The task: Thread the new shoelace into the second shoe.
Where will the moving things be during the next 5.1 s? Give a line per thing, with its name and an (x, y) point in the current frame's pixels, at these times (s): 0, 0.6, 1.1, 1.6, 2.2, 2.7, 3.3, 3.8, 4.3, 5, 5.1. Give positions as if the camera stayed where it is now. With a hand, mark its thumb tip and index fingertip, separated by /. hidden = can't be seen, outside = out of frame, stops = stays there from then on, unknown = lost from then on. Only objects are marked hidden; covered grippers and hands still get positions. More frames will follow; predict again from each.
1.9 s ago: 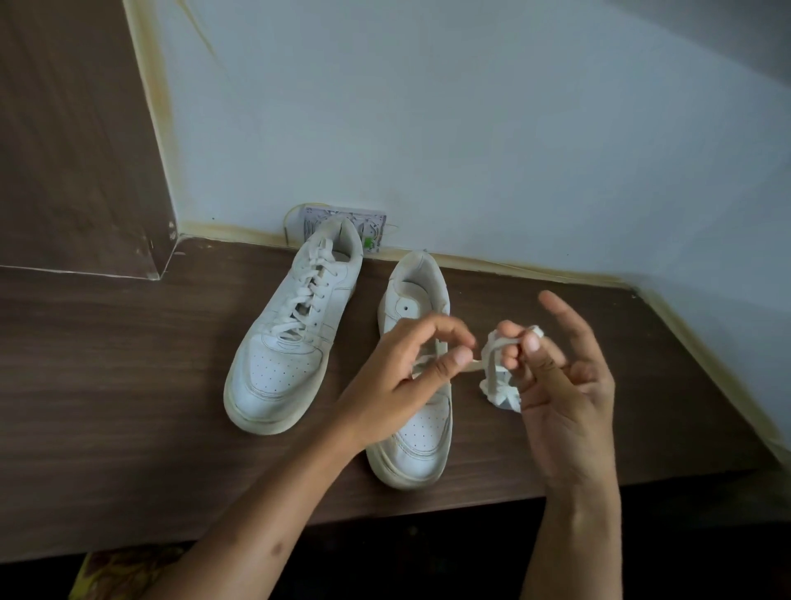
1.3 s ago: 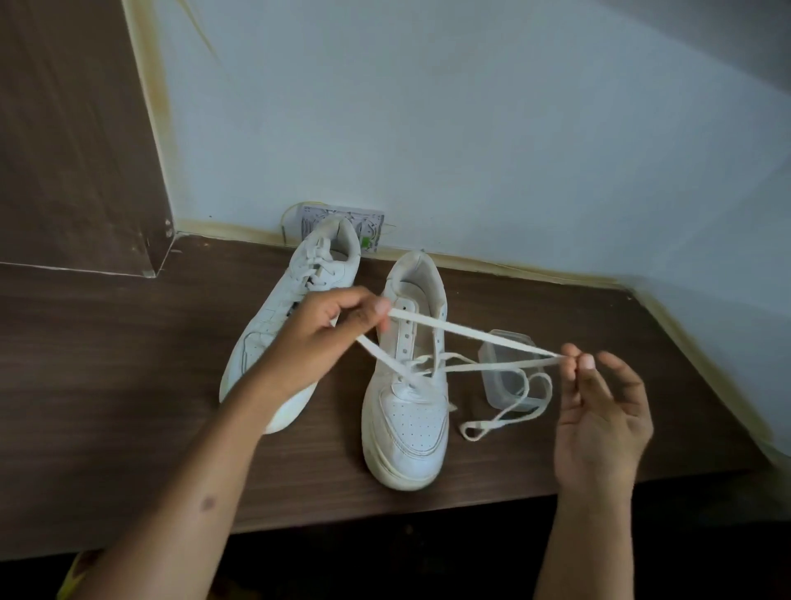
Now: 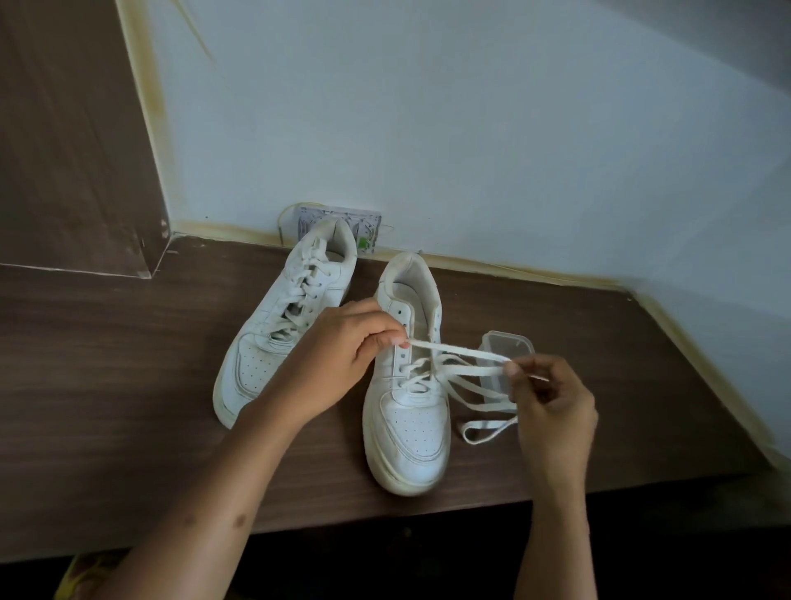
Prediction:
white shoelace: (463, 361) (433, 356) (415, 367) (414, 367) (428, 375) (409, 366) (400, 357) (405, 360) (408, 364) stops
left hand: (399, 332)/(409, 338) (387, 354)/(421, 331) (396, 357)/(412, 341) (387, 343)/(392, 346) (401, 349)/(391, 337) (358, 294)/(352, 294) (325, 271)/(317, 269) (390, 331)/(380, 331) (398, 322)/(375, 330) (390, 334)/(372, 348) (393, 334)/(374, 347)
right hand: (508, 365)/(514, 364) (446, 355)/(442, 343) (412, 351)/(412, 342) (410, 382)/(448, 365) (408, 403)/(441, 423) (404, 407)/(430, 423) (403, 408)/(437, 427) (403, 405)/(441, 424) (423, 384)/(451, 386) (455, 367)/(445, 378) (453, 365)/(445, 376)

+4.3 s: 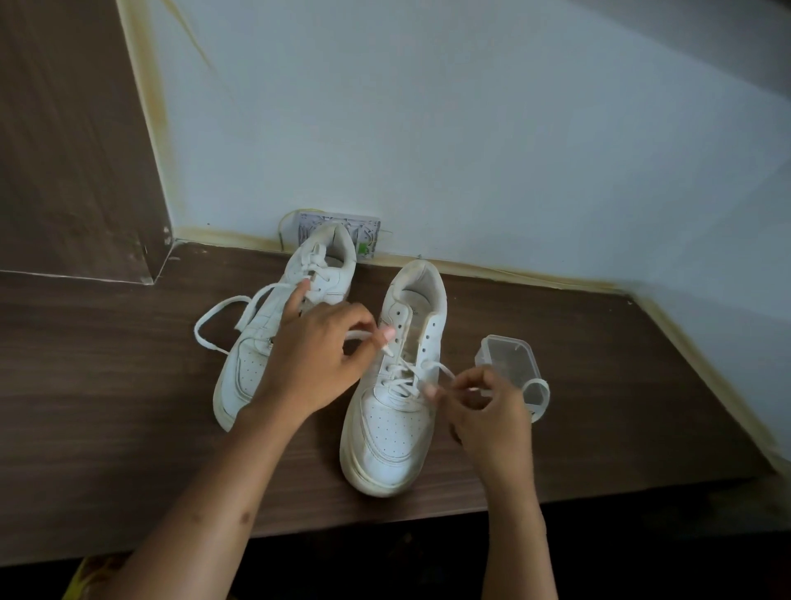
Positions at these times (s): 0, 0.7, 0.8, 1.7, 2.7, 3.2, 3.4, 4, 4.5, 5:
white shoelace: (405, 367) (412, 370) (411, 369) (433, 368) (485, 388) (432, 373) (413, 380) (430, 349) (406, 362) (407, 356)
left hand: (395, 326)/(373, 334) (388, 338)/(370, 352) (391, 338)/(372, 351) (408, 334)/(397, 349) (478, 412)/(491, 367) (420, 342)/(441, 318) (427, 350)/(445, 326) (390, 338)/(393, 342) (408, 345)/(426, 293) (384, 344)/(401, 320)
right hand: (421, 388)/(448, 389) (452, 370)/(443, 382) (451, 368)/(442, 379) (491, 382)/(473, 379) (506, 362)/(511, 319) (470, 360)/(478, 329) (416, 374)/(411, 353) (489, 362)/(489, 350) (429, 356)/(425, 325) (427, 350)/(426, 339)

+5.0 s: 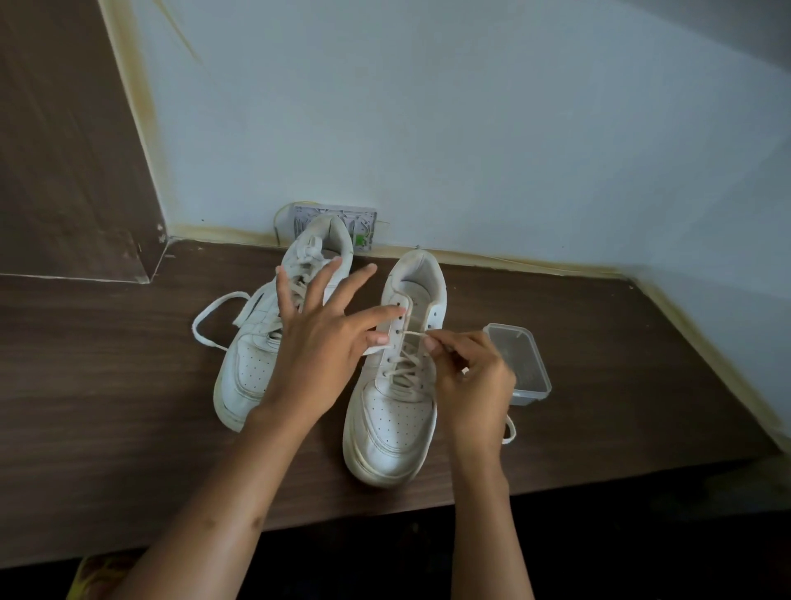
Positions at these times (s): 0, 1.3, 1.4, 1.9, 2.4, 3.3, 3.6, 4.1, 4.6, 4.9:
white shoelace: (408, 346) (399, 360) (400, 360) (397, 342) (409, 345) (398, 341) (374, 327) (376, 323) (376, 347) (384, 348)
left hand: (384, 335)/(400, 310) (386, 343)/(391, 328) (387, 341)/(390, 327) (390, 324)/(382, 326) (395, 330)/(383, 311) (360, 292)/(351, 299) (313, 267)/(294, 255) (342, 280)/(332, 286) (357, 371)/(383, 292) (397, 333)/(395, 276)
right hand: (427, 340)/(426, 329) (404, 334)/(422, 300) (403, 332)/(418, 303) (392, 338)/(410, 318) (391, 379)/(480, 363) (391, 379)/(495, 367) (392, 381)/(497, 365) (388, 376)/(485, 361) (400, 369)/(468, 348) (363, 395)/(355, 356)

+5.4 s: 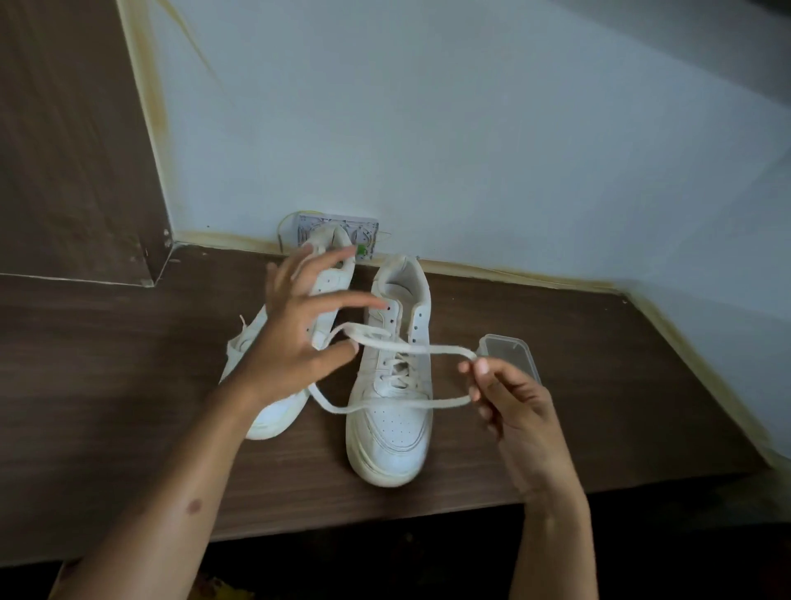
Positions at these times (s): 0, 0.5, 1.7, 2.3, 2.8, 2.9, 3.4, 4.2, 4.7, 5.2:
white shoelace: (402, 349) (391, 328) (415, 345) (402, 345) (405, 349) (408, 348) (415, 352) (423, 341) (401, 339) (415, 341)
left hand: (361, 340)/(383, 304) (324, 266)/(324, 278) (416, 346)/(418, 341) (400, 323)/(397, 323) (395, 324)/(393, 328) (399, 329)/(397, 334) (402, 342)/(398, 346) (369, 309)/(393, 297) (376, 305)/(382, 305) (368, 307)/(372, 313)
right hand: (478, 366)/(457, 371) (447, 372)/(432, 385) (426, 344)/(445, 333) (430, 331)/(433, 330) (426, 335)/(412, 341) (433, 338)/(418, 340) (432, 339)/(422, 339) (562, 369)/(566, 371) (429, 344)/(427, 338) (504, 347)/(513, 333)

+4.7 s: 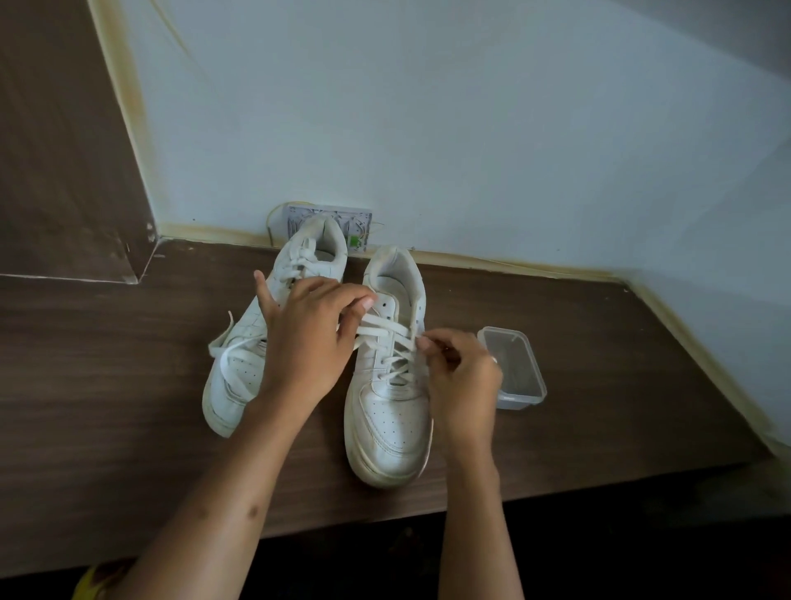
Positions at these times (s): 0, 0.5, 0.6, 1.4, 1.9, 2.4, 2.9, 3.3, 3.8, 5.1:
white shoelace: (395, 334) (410, 336) (404, 337) (409, 340) (408, 340) (404, 339) (410, 337) (404, 334) (424, 350) (409, 327)
left hand: (368, 299)/(375, 298) (360, 301)/(364, 307) (356, 303)/(365, 306) (374, 314)/(363, 325) (372, 322)/(357, 329) (367, 318)/(347, 337) (416, 326)/(419, 317) (325, 284)/(324, 268) (414, 329)/(421, 325) (413, 329)/(418, 308)
right hand: (424, 338)/(423, 332) (502, 340)/(512, 325) (450, 332)/(452, 317) (482, 336)/(487, 324) (466, 340)/(465, 337) (469, 345)/(472, 347) (376, 360)/(360, 353) (453, 361)/(442, 369) (436, 356)/(424, 359) (425, 328)/(435, 315)

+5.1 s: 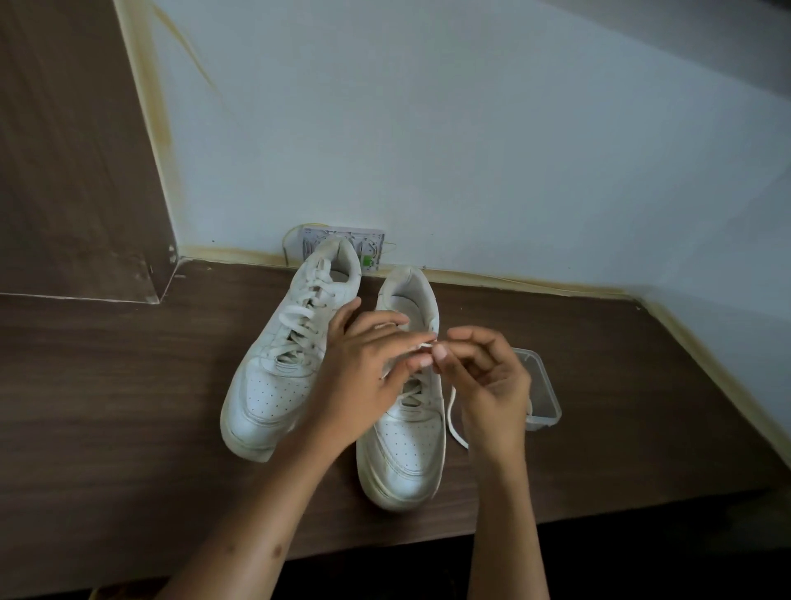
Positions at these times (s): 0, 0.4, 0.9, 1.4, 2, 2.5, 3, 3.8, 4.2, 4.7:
white shoelace: (424, 349) (411, 373) (422, 373) (420, 372) (417, 376) (423, 362) (409, 360) (399, 358) (438, 361) (436, 361)
partly laced white sneaker: (405, 401) (405, 401) (413, 408) (413, 415) (398, 414) (388, 407) stops
left hand: (428, 351)/(432, 330) (401, 337)/(415, 320) (415, 352)/(420, 346) (403, 361)/(417, 362) (419, 356)/(422, 355) (372, 331)/(399, 321) (344, 339)/(392, 316) (343, 343)/(398, 320) (346, 338)/(399, 316) (347, 335)/(397, 316)
right hand: (440, 350)/(449, 337) (418, 346)/(426, 351) (440, 349)/(432, 352) (431, 360)/(425, 361) (434, 361)/(432, 357) (510, 359)/(501, 358) (437, 356)/(441, 351) (422, 356)/(426, 357) (535, 363)/(544, 364) (516, 365)/(516, 362)

